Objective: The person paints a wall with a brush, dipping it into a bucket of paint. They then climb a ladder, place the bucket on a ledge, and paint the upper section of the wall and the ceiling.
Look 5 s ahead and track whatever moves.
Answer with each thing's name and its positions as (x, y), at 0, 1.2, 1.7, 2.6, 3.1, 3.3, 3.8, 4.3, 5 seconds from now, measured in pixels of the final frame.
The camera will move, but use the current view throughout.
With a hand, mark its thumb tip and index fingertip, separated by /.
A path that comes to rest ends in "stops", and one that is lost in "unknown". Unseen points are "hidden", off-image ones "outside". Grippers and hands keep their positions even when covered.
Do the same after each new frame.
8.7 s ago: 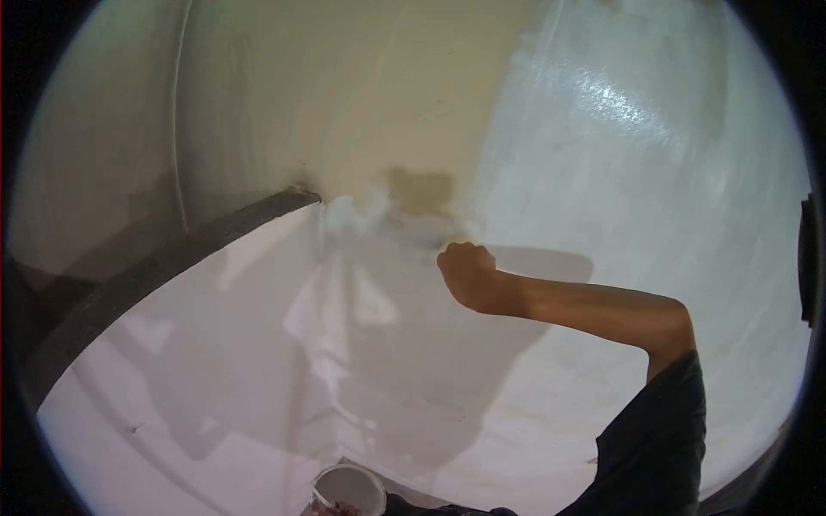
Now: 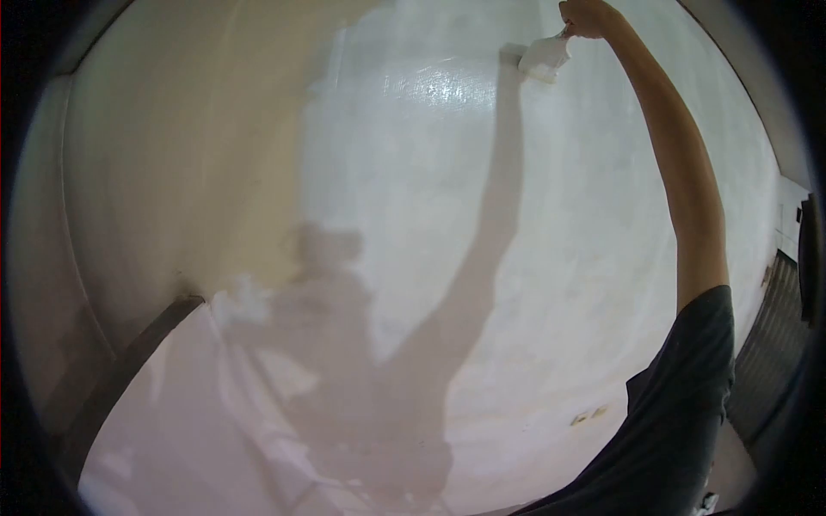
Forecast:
white paint bucket: hidden hidden hidden (358, 475) (361, 500) (362, 501) (365, 510) (348, 511) (345, 478)
wide paint brush: hidden hidden hidden (399, 460) (387, 511) (388, 514) (385, 511) (366, 504) (340, 495)

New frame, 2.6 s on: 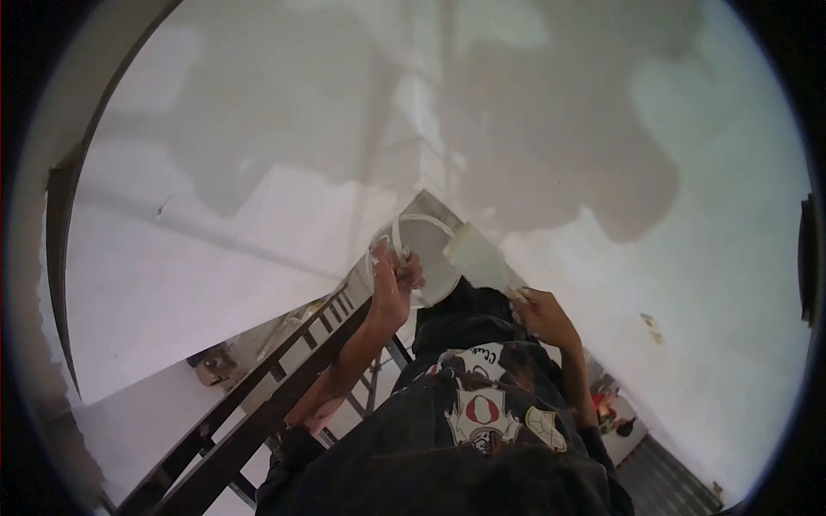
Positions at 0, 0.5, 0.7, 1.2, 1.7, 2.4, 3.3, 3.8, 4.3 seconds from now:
white paint bucket: (417, 259) (394, 295) (395, 293) (394, 292) (372, 288) (408, 225) (480, 287) (502, 283) (438, 245)
wide paint brush: (483, 262) (420, 295) (418, 295) (417, 297) (404, 273) (387, 241) (456, 295) (481, 282) (419, 255)
left hand: (384, 241)/(407, 253) (362, 281)/(379, 298) (366, 280)/(380, 299) (367, 283)/(383, 297) (365, 361)/(382, 326) (166, 445)/(159, 425) unknown
right hand: (515, 300)/(520, 307) (431, 305)/(443, 308) (424, 302)/(437, 300) (422, 302)/(444, 286) (383, 312)/(379, 301) (430, 225)/(436, 222) (501, 276)/(511, 286) (524, 271)/(531, 282) (454, 229)/(474, 237)

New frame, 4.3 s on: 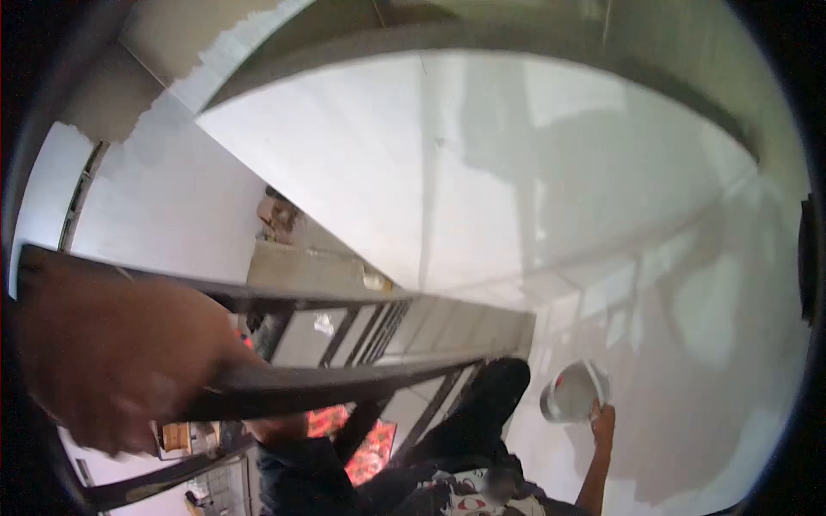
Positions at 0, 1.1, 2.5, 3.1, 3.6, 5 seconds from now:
white paint bucket: (574, 393) (560, 492) outside hidden outside outside
wide paint brush: (559, 386) hidden outside hidden hidden hidden
right hand: (594, 398)/(593, 411) outside/(563, 512) unknown

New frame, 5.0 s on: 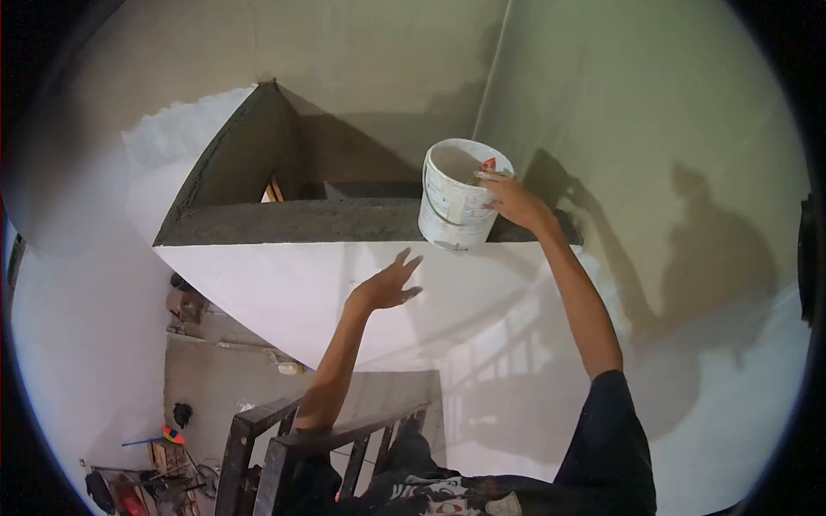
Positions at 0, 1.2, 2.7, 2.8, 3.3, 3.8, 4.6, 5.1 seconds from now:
wide paint brush: (488, 168) (468, 170) (501, 163) (500, 159) (491, 165) (485, 167) (477, 171) (480, 175)
left hand: (414, 290)/(420, 256) (332, 307)/(345, 275) (363, 262)/(367, 251) (384, 272)/(388, 257) (413, 261)/(414, 223) (336, 333)/(348, 312) (416, 500)/(390, 468) (402, 202)/(406, 188)
right hand: (487, 206)/(481, 186) (485, 162)/(486, 157) (523, 197)/(531, 186) (520, 201)/(529, 191) (511, 201)/(517, 188) (502, 198)/(509, 190) stops

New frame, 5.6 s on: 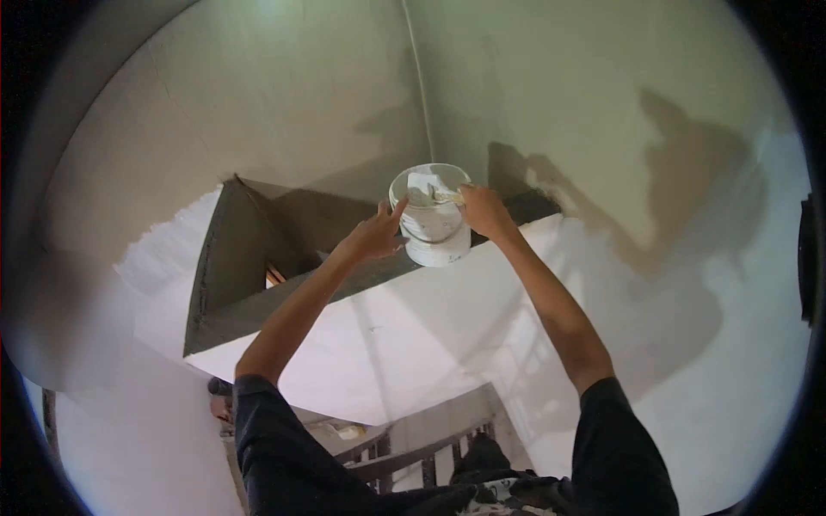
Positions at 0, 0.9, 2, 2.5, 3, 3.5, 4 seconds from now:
wide paint brush: (432, 192) (446, 185) (430, 193) (454, 180) (457, 173) (458, 177) (481, 171)
right hand: (462, 199)/(465, 194) (467, 209)/(474, 196) (448, 191)/(449, 188) (465, 203)/(471, 207) (470, 202)/(478, 203) (471, 203)/(480, 204) (491, 194)/(505, 209)

